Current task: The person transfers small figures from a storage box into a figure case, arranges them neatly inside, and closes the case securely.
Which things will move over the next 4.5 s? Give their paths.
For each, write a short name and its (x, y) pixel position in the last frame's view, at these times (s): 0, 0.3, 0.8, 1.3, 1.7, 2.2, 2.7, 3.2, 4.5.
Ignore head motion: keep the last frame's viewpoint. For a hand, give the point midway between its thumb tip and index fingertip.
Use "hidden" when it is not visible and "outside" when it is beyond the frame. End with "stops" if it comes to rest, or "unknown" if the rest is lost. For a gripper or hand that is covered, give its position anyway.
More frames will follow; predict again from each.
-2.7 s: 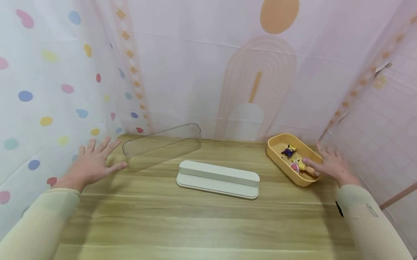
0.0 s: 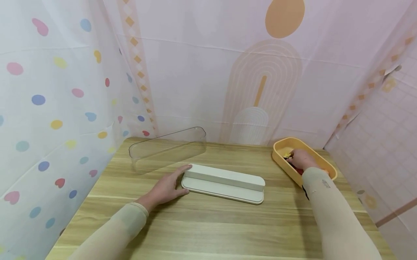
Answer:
dark purple and yellow figure: (289, 157) (290, 157) (290, 156) (292, 156) (293, 154) (293, 154) (293, 154) (294, 154) (298, 147)
right hand: (279, 158) (279, 158) (279, 157) (282, 153) (282, 151) (282, 152) (282, 152) (282, 152) (284, 145)

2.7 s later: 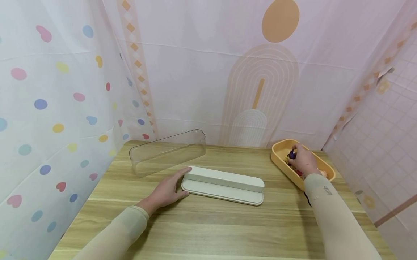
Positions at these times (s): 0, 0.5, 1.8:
dark purple and yellow figure: (292, 155) (293, 155) (296, 148)

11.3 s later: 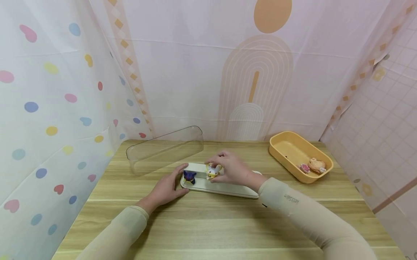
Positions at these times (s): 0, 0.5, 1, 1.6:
white and yellow figure: (213, 171) (206, 177) (204, 178) hidden
right hand: (199, 172) (193, 178) (191, 177) unknown

